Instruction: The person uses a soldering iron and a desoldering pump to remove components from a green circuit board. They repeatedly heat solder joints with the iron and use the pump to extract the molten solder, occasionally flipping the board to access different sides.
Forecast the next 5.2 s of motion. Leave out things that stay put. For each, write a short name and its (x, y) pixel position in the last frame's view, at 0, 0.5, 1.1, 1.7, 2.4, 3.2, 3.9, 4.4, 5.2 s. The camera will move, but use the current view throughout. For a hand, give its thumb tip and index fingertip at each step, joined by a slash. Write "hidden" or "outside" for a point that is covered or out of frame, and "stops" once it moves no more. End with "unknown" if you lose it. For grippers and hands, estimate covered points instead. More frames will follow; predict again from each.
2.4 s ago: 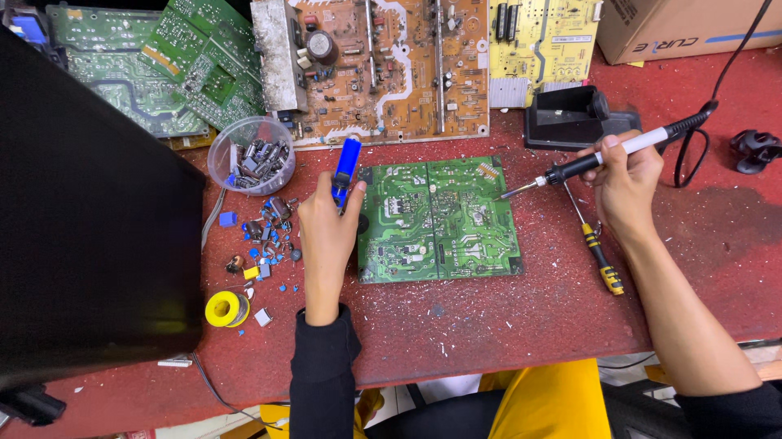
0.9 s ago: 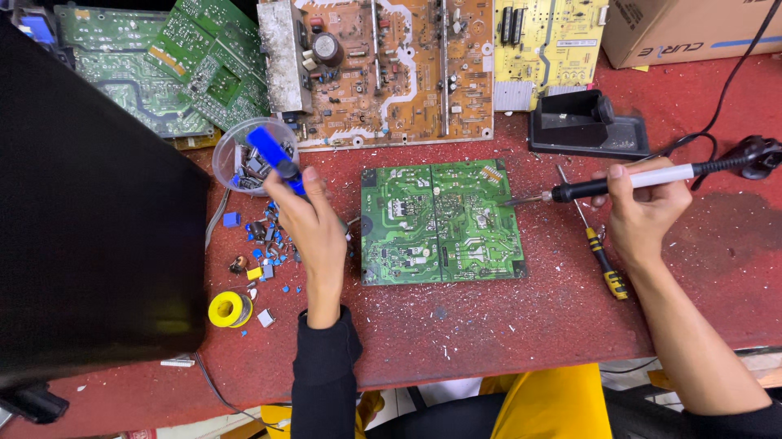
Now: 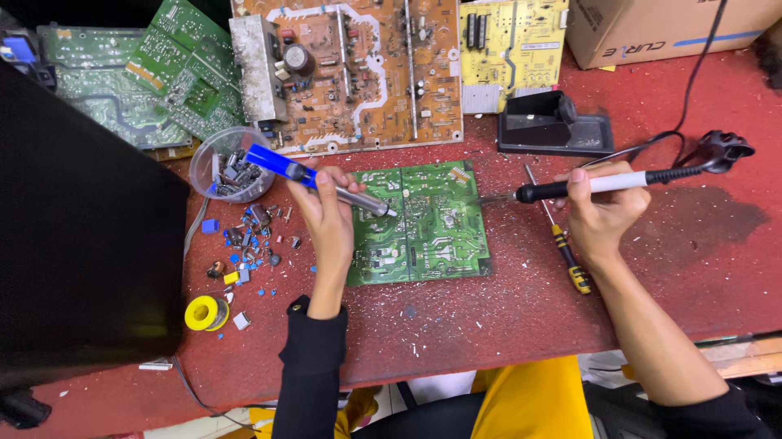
blue and silver desoldering pump: (320, 182) (402, 146) (403, 161) (408, 165) (390, 163) (356, 157) (361, 157) (404, 167) (439, 162)
black and white soldering iron: (580, 187) (578, 182) (575, 184) (574, 187) (576, 226) (555, 248) (550, 257) (566, 253) (573, 249)
left hand: (322, 177)/(317, 167) (409, 142)/(406, 128) (413, 160)/(410, 147) (419, 163)/(415, 151) (404, 162)/(398, 150) (368, 159)/(363, 146) (375, 158)/(368, 147) (421, 169)/(417, 152) (456, 170)/(455, 160)
right hand: (579, 164)/(577, 181) (572, 163)/(570, 179) (577, 164)/(584, 181) (575, 167)/(578, 182) (576, 221)/(589, 222) (556, 252)/(561, 249) (546, 261)/(552, 256) (567, 259)/(566, 255) (572, 243)/(580, 249)

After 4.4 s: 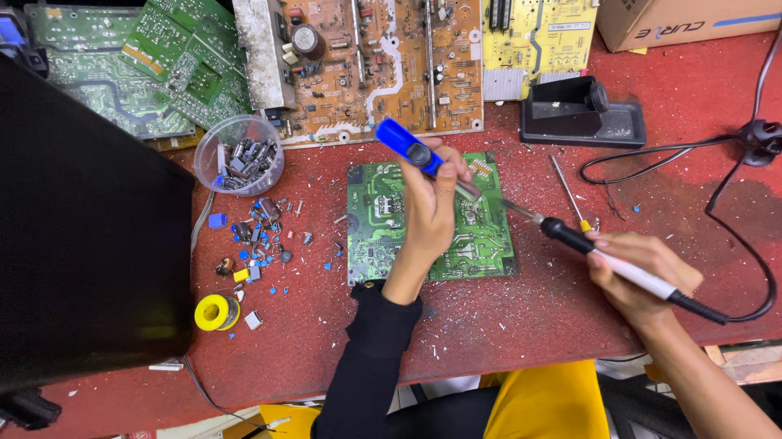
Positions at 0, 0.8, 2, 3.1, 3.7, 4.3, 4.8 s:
blue and silver desoldering pump: (429, 162) (465, 156) (326, 155) (304, 159) (302, 159) (298, 159) (288, 158)
black and white soldering iron: (594, 251) (606, 249) (584, 247) (575, 259) (572, 261) (578, 258) (584, 254)
left hand: (447, 165)/(443, 146) (484, 165)/(482, 153) (324, 152)/(307, 168) (305, 163)/(298, 158) (304, 162)/(297, 156) (297, 162)/(296, 158) (289, 162)/(290, 156)
right hand: (595, 258)/(593, 253) (605, 243)/(613, 249) (581, 249)/(588, 248) (571, 265)/(580, 263) (568, 268)/(572, 264) (572, 251)/(583, 254) (589, 244)/(592, 257)

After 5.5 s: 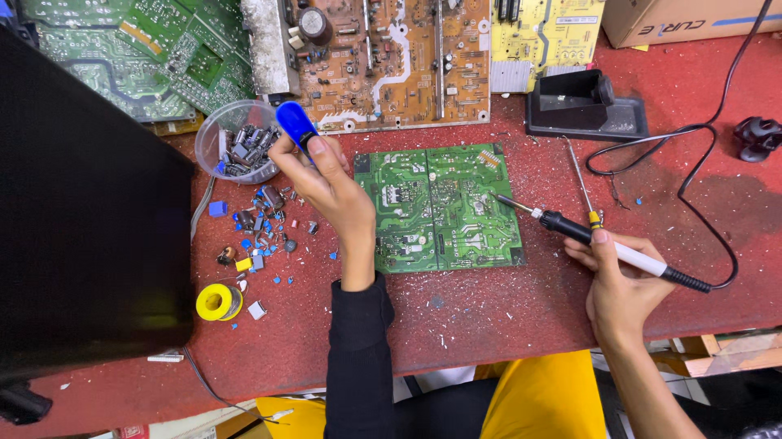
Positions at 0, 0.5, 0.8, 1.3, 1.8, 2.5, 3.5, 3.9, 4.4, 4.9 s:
blue and silver desoldering pump: (307, 140) (359, 135) (431, 147) (445, 145) (452, 147) (416, 139) (395, 137) (312, 138) (316, 138) (373, 131)
black and white soldering iron: (598, 240) (597, 243) (599, 243) (596, 243) (593, 245) (590, 247) (590, 248) (581, 261) stops
left hand: (310, 144)/(309, 143) (373, 137)/(365, 113) (453, 152)/(441, 129) (464, 154)/(455, 138) (471, 158)/(463, 141) (434, 147)/(420, 127) (415, 142)/(398, 120) (327, 138)/(300, 116) (330, 136)/(302, 115) (389, 135)/(371, 108)
right hand: (602, 231)/(606, 240) (601, 230)/(605, 242) (603, 231)/(606, 242) (598, 232)/(602, 244) (595, 235)/(598, 248) (591, 238)/(593, 244) (593, 236)/(590, 244) (578, 252)/(583, 262) stops

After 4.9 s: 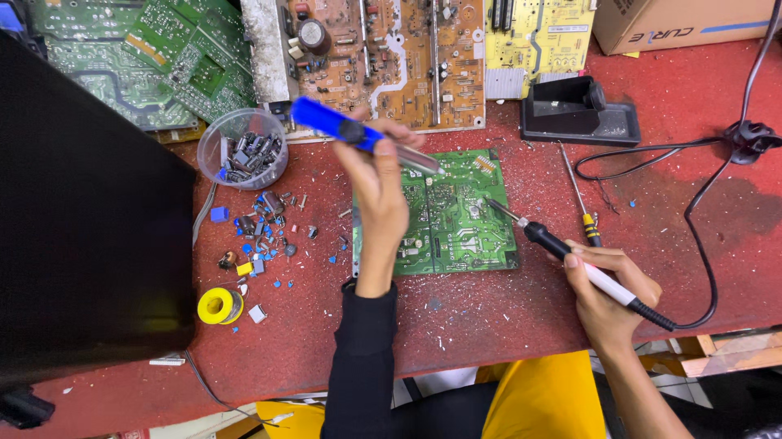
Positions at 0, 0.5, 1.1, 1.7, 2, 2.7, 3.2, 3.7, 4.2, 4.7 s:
blue and silver desoldering pump: (368, 138) (440, 150) (460, 145) (465, 147) (469, 145) (319, 172) (310, 152) stops
black and white soldering iron: (575, 260) (617, 248) (622, 249) (624, 250) (623, 250) (593, 248) (582, 253) (579, 256) (572, 262) (580, 243)
left hand: (383, 141)/(366, 116) (457, 157)/(448, 129) (476, 155)/(466, 125) (481, 157)/(472, 129) (485, 156)/(478, 129) (315, 181)/(337, 180) (308, 157)/(294, 172) (301, 156)/(293, 161) stops
right hand: (575, 251)/(579, 261) (628, 242)/(630, 251) (632, 243)/(635, 253) (633, 243)/(635, 252) (632, 243)/(633, 252) (593, 240)/(595, 244) (582, 245)/(588, 254) (578, 246)/(582, 254) (570, 255)/(576, 264) (570, 233)/(577, 244)

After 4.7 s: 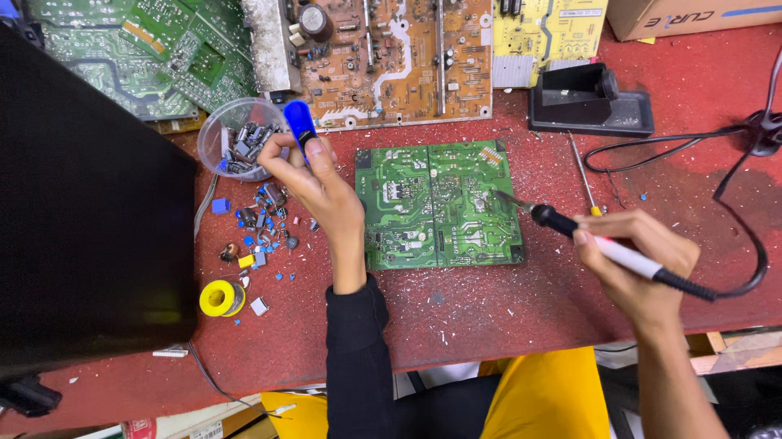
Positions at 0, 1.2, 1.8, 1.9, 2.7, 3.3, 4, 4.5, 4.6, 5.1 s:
blue and silver desoldering pump: (307, 140) (303, 141) (302, 141) (301, 141) (365, 140) (444, 138) (471, 139) (304, 166) (275, 169) (302, 164)
black and white soldering iron: (589, 239) (583, 251) (586, 221) (585, 218) (618, 236) (631, 237) (630, 237) (600, 239) (600, 240) (592, 247)
left hand: (307, 145)/(297, 147) (303, 146)/(294, 145) (302, 147)/(296, 146) (302, 148)/(294, 145) (354, 138)/(369, 125) (461, 144)/(450, 115) (485, 142)/(485, 130) (299, 183)/(317, 166) (262, 168)/(291, 181) (318, 161)/(284, 150)
right hand: (578, 229)/(586, 240) (570, 257)/(578, 251) (564, 232)/(567, 222) (566, 230)/(572, 223) (623, 225)/(624, 232) (637, 227)/(642, 235) (633, 227)/(638, 235) (594, 229)/(597, 235) (597, 229)/(600, 235) (589, 235)/(595, 248)

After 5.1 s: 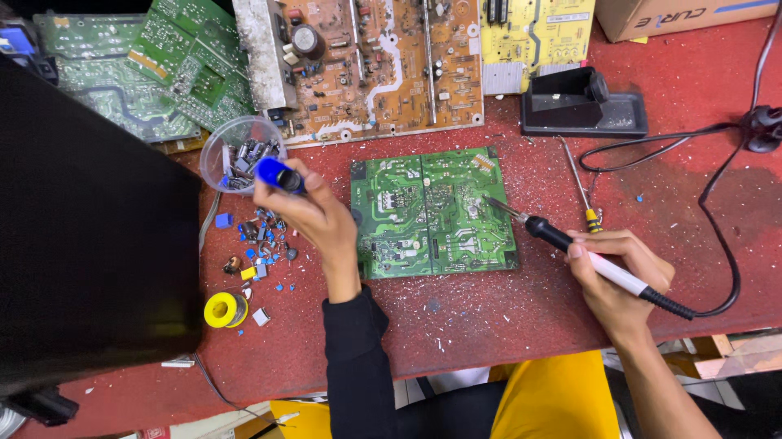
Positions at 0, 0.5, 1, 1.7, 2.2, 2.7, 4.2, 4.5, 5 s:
blue and silver desoldering pump: (291, 182) (299, 172) (304, 168) (328, 165) (336, 165) (403, 171) (389, 170) (390, 170) (413, 169)
black and white soldering iron: (580, 252) (582, 210) (573, 182) (573, 161) (591, 227) (603, 228) stops
left hand: (304, 179)/(273, 169) (309, 170)/(295, 153) (317, 164)/(305, 151) (338, 162)/(326, 147) (342, 162)/(332, 145) (415, 172)/(406, 154) (400, 170)/(388, 154) (400, 169)/(390, 154) (427, 170)/(416, 155)
right hand: (576, 240)/(583, 253) (568, 206)/(575, 209) (557, 176)/(557, 175) (554, 171)/(544, 163) (586, 217)/(590, 218) (606, 220)/(606, 223) (603, 222)/(603, 225) stops

